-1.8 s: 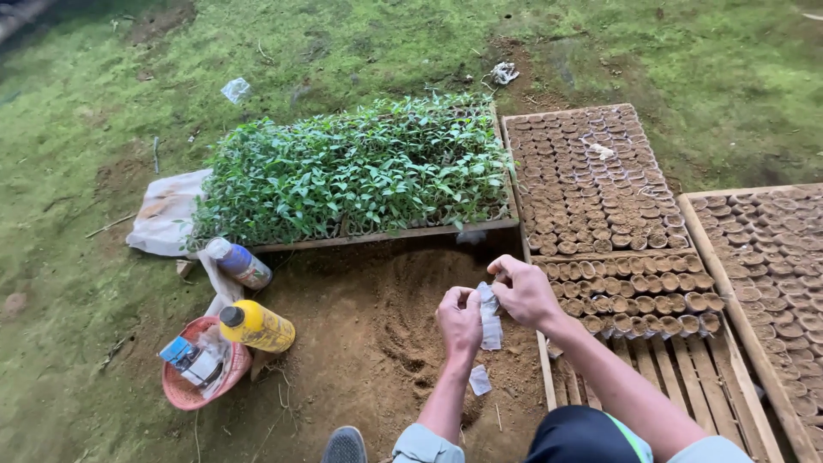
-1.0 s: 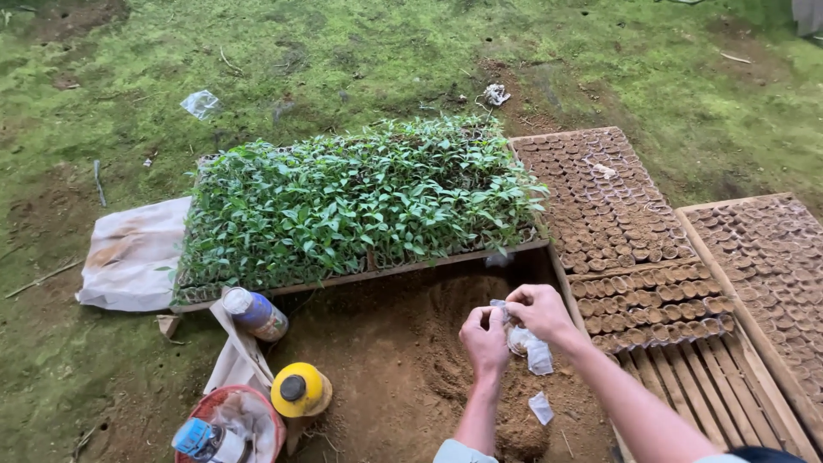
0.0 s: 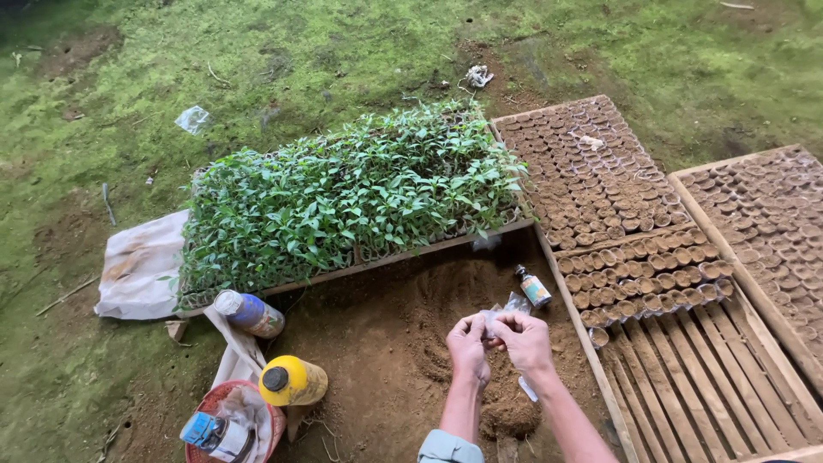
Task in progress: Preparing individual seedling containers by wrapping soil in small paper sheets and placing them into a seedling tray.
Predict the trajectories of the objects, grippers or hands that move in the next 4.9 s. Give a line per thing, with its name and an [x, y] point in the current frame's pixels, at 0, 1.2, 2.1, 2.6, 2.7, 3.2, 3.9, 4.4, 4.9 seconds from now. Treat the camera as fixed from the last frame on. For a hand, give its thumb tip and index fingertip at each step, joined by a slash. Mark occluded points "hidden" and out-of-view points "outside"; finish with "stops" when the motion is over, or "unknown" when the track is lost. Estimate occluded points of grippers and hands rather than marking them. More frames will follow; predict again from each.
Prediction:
small clear plastic seedling sleeve: [491, 323] [473, 321] [434, 311] [445, 324] [448, 324] [452, 332] [457, 335] stops
left hand: [479, 316]/[485, 316] [472, 321]/[473, 323] [433, 315]/[434, 318] [445, 329]/[448, 333] [447, 331]/[449, 334] [455, 339]/[457, 342] [459, 341]/[465, 342] [463, 343]/[468, 342] [466, 343]/[470, 341]
right hand: [492, 325]/[489, 321] [479, 325]/[473, 321] [460, 321]/[460, 306] [453, 323]/[453, 317] [455, 322]/[455, 316] [465, 328]/[462, 320] [476, 332]/[467, 321] [476, 336]/[466, 325] [479, 339]/[461, 324]

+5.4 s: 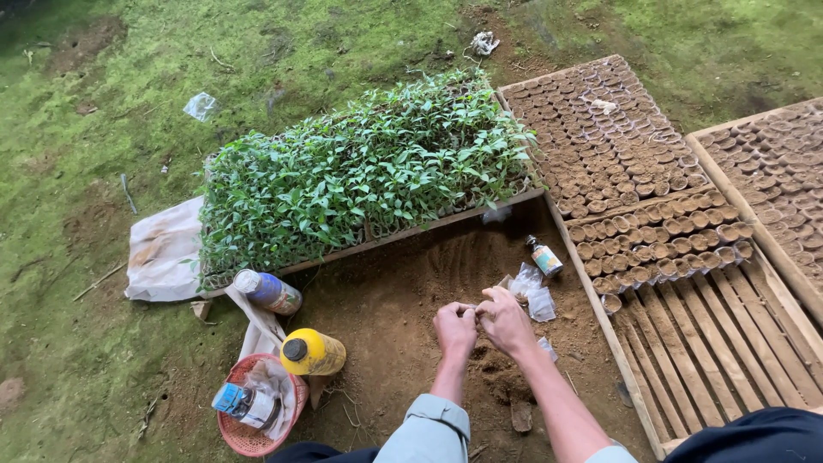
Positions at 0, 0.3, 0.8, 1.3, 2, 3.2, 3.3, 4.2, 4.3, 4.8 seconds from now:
small clear plastic seedling sleeve: [471, 313] [466, 315] [460, 312] [450, 295] [452, 298] [453, 298] [452, 297] [455, 297] [455, 296] [449, 300]
left hand: [469, 313]/[475, 311] [455, 309]/[460, 312] [448, 302]/[457, 299] [436, 286]/[445, 281] stops
right hand: [485, 319]/[478, 317] [478, 315]/[475, 315] [479, 292]/[478, 282] [485, 260]/[487, 246] [463, 280]/[460, 275] [477, 337]/[484, 329] [477, 352]/[488, 323] [452, 285]/[447, 279] [452, 287]/[446, 281] [459, 296]/[447, 288]

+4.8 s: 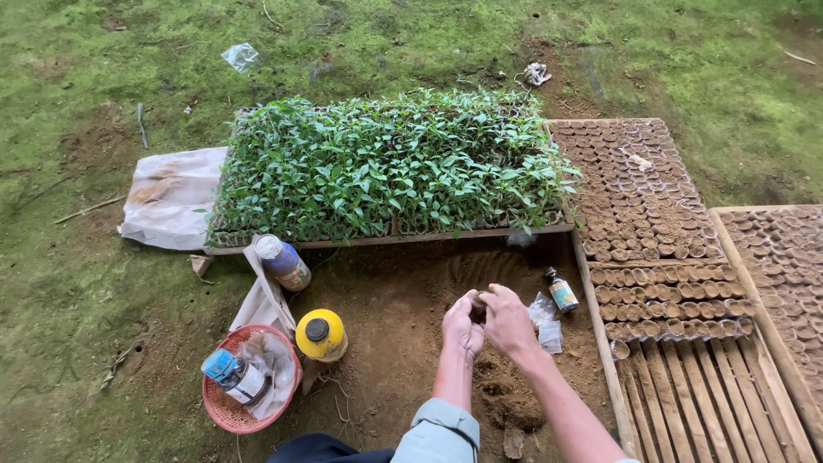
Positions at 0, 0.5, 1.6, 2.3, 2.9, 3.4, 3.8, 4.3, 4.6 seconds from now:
small clear plastic seedling sleeve: [477, 310] [475, 309] [482, 313] [487, 317] [576, 339] [645, 334] [634, 333] [642, 340] [642, 340]
left hand: [463, 297]/[472, 291] [460, 302]/[469, 295] [467, 299]/[472, 294] [477, 297]/[482, 295] [568, 323]/[577, 324] [607, 337]/[602, 336] [605, 338]/[600, 336] [574, 348]/[569, 340] [524, 325]/[532, 336]
right hand: [493, 308]/[480, 298] [476, 352]/[480, 334] [498, 296]/[497, 289] [495, 303]/[507, 297] [601, 322]/[602, 320] [648, 332]/[648, 328] [633, 324]/[632, 325] [656, 331]/[656, 328] [568, 334]/[570, 329]

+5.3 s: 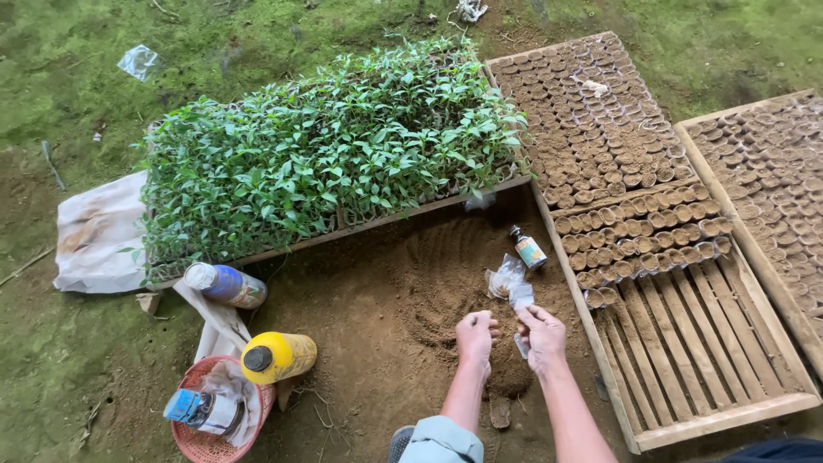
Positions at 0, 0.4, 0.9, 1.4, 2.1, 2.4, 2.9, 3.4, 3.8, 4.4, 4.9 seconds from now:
small clear plastic seedling sleeve: [522, 301] [488, 303] [480, 306] [480, 300] [485, 308] [480, 309] [473, 308] [475, 311] [474, 316] [471, 319] [477, 310]
left hand: [486, 311]/[491, 314] [486, 306]/[485, 304] [476, 312]/[476, 309] [476, 312]/[470, 305] [477, 302]/[478, 298] [482, 304]/[475, 297] [469, 301]/[464, 298] [469, 303]/[465, 298] [467, 307]/[466, 302] [469, 311]/[472, 307] [488, 313]/[475, 311]
right hand: [520, 309]/[522, 307] [492, 304]/[492, 308] [495, 292]/[484, 301] [487, 295]/[488, 297] [495, 292]/[492, 300] [485, 296]/[485, 303] [468, 307]/[469, 311] [467, 316]/[470, 308] [467, 321]/[469, 308] [478, 317]/[478, 321] [486, 311]/[479, 317]

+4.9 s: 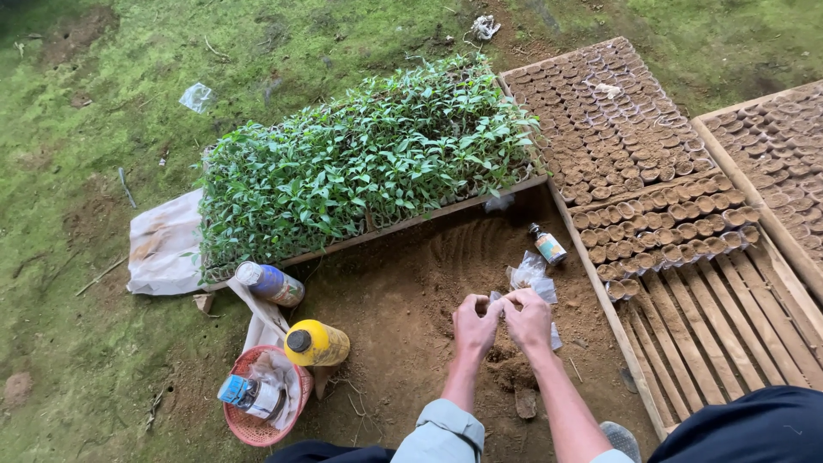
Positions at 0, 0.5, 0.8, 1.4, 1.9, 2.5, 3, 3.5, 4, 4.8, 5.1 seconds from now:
small clear plastic seedling sleeve: [495, 304] [491, 308] [479, 306] [469, 309] [438, 287] [444, 288] [467, 290] [469, 293] [464, 300] [477, 307] [476, 292]
small dark bottle with label: [549, 246] [549, 246] [549, 242] [410, 252] [378, 256] stops
left hand: [505, 305]/[493, 304] [487, 307]/[489, 309] [470, 306]/[477, 306] [461, 314]/[466, 307] [428, 291]/[433, 289] [436, 292]/[442, 287] [469, 292]/[473, 294] [474, 297]/[477, 294] [465, 301]/[467, 297] [469, 292]/[474, 293] [464, 283]/[474, 276]
right hand: [503, 304]/[498, 310] [495, 306]/[496, 310] [548, 260]/[558, 248] [417, 260]/[411, 239] [434, 284]/[443, 257] [483, 312]/[477, 305] [477, 288]/[473, 281] [478, 297]/[469, 283] [489, 304]/[471, 294] [478, 308]/[476, 305] [501, 303]/[497, 308]

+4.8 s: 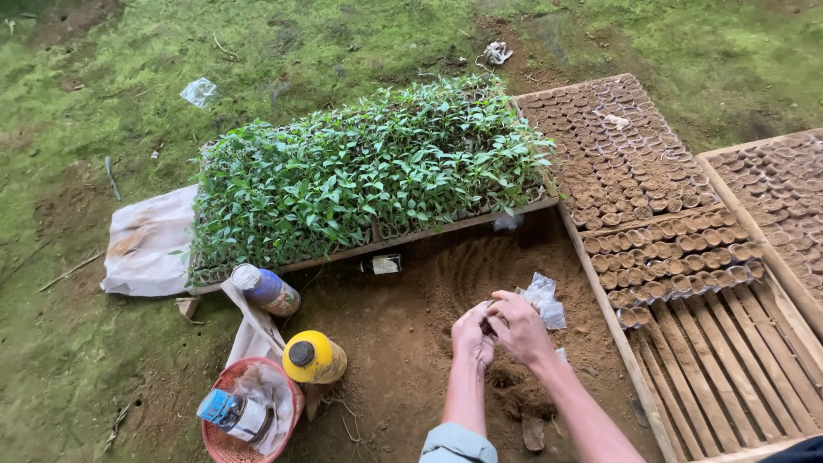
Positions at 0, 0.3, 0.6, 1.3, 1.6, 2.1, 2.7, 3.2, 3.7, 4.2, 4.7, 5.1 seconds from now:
small clear plastic seedling sleeve: [489, 318] [488, 302] [488, 289] [493, 285] [491, 284] [489, 285] [484, 284] [465, 280] [475, 278] [480, 273] [480, 277] [470, 277]
left hand: [482, 302]/[486, 303] [476, 293]/[486, 286] [473, 281]/[482, 274] [476, 276]/[483, 272] [475, 274]/[483, 271] [477, 272]/[485, 273] [467, 276]/[477, 275] [449, 275]/[461, 271] [455, 268]/[469, 262] [462, 264]/[475, 259] [461, 265]/[478, 258] [453, 272]/[465, 262]
right hand: [491, 318]/[489, 315] [512, 316]/[507, 320] [498, 357]/[495, 347] [503, 275]/[499, 270] [500, 276]/[494, 269] [498, 292]/[492, 288] [502, 282]/[493, 274] [487, 352]/[495, 324] [492, 276]/[490, 271] [483, 266]/[478, 257] [492, 282]/[479, 271] [501, 321]/[496, 330]

